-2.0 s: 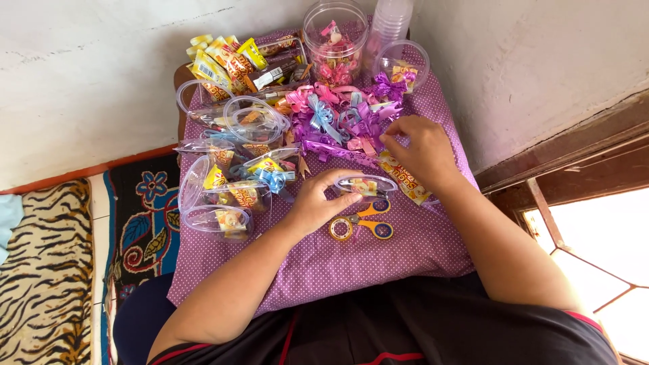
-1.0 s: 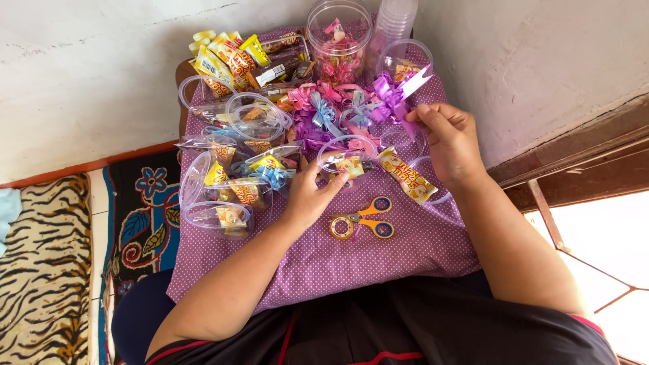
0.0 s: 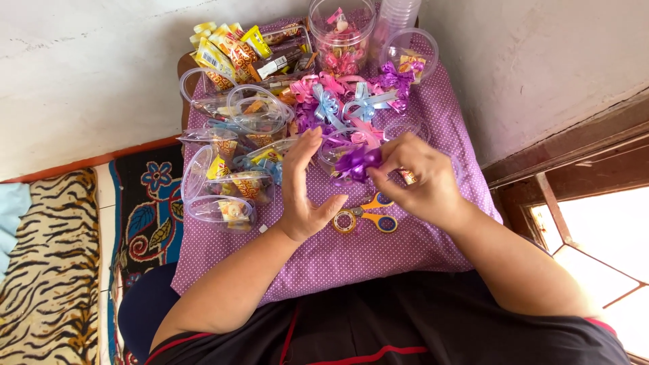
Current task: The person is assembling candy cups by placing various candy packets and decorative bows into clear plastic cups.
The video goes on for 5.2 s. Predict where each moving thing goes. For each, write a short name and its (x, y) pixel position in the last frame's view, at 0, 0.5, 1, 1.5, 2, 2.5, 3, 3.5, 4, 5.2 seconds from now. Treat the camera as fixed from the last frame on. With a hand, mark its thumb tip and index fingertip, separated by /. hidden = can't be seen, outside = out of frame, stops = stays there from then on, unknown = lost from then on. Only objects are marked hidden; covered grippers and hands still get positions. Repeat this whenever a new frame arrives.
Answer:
purple ribbon bow: (356, 162) (345, 170) (345, 168) (346, 173) (341, 174) (338, 168) (337, 170) (335, 171) (344, 175) (342, 179)
left hand: (349, 190)/(320, 136) (336, 173)/(333, 170) (337, 174)/(332, 172) (341, 175)/(334, 177) (340, 175)/(335, 179) (329, 169)/(325, 173) (329, 167)/(327, 173) (335, 171)/(331, 176) (341, 182)/(336, 160) (338, 177)/(336, 170)
right hand: (369, 171)/(380, 175) (363, 177)/(367, 167) (359, 173)/(359, 166) (358, 178)/(357, 173) (352, 178)/(351, 178) (352, 184)/(344, 190) (345, 184)/(350, 173) (343, 183)/(342, 177) (355, 173)/(358, 173) (357, 177)/(353, 174)

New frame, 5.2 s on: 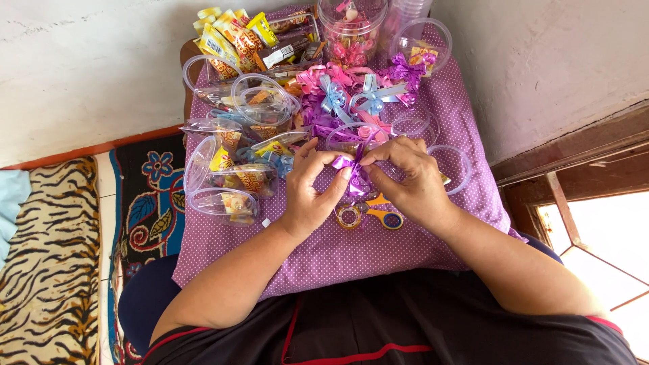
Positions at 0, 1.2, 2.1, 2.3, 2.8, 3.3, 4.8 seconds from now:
purple ribbon bow: (353, 169) (350, 161) (409, 121) (416, 123) (369, 176) (368, 169) (363, 165)
left hand: (350, 168)/(348, 160) (349, 165)/(345, 153) (345, 161)/(330, 123) (351, 163)/(323, 117) (360, 161)/(344, 128) (353, 157)/(352, 142) (365, 172)/(353, 140)
right hand: (370, 168)/(366, 164) (369, 163)/(358, 163) (412, 124)/(412, 115) (417, 124)/(413, 123) (377, 186)/(374, 178) (376, 170)/(377, 169) (363, 168)/(369, 150)

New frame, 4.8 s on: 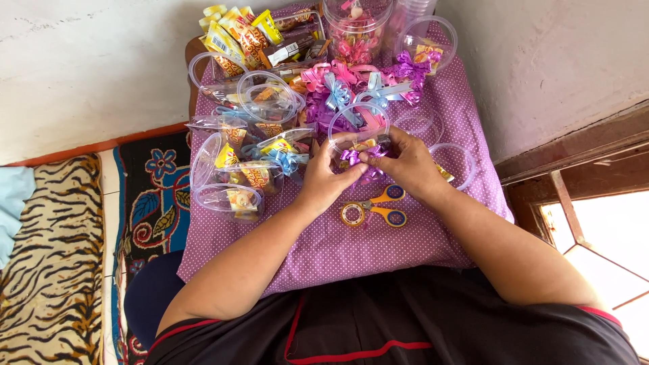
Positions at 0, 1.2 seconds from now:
left hand: (365, 168)/(353, 135) (359, 162)/(353, 153)

